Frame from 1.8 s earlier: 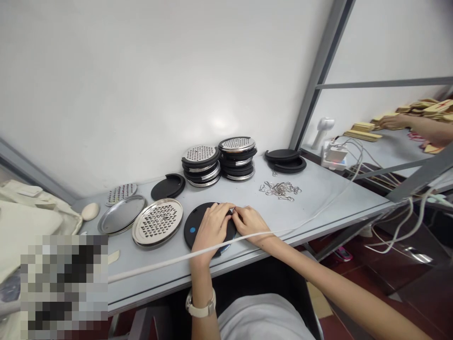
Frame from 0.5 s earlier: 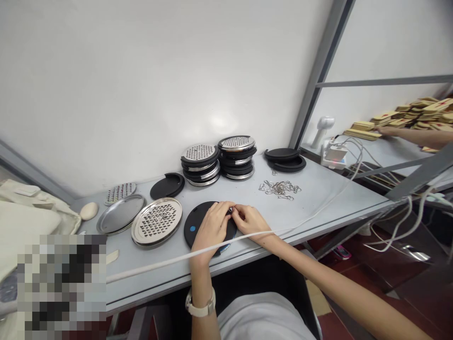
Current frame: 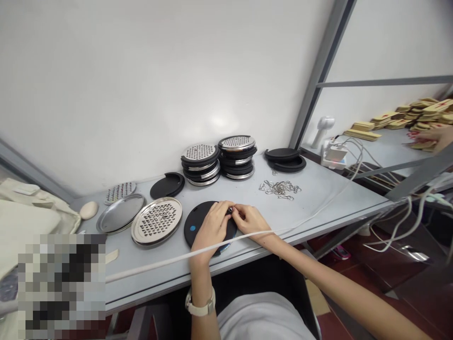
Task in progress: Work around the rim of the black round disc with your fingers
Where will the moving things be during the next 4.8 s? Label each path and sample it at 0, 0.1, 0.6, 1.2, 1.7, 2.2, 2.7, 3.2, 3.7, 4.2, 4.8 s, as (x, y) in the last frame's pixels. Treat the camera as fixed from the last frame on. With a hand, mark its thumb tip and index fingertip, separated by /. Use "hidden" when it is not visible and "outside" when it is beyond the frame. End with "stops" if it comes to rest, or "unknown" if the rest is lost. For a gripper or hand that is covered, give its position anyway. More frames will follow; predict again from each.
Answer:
left hand: (230, 216)/(240, 211) (229, 216)/(239, 211) (227, 215)/(231, 199) (227, 214)/(227, 200) (227, 215)/(234, 204) (228, 214)/(236, 207) (228, 215)/(237, 207) (227, 214)/(235, 205) (228, 214)/(236, 207) stops

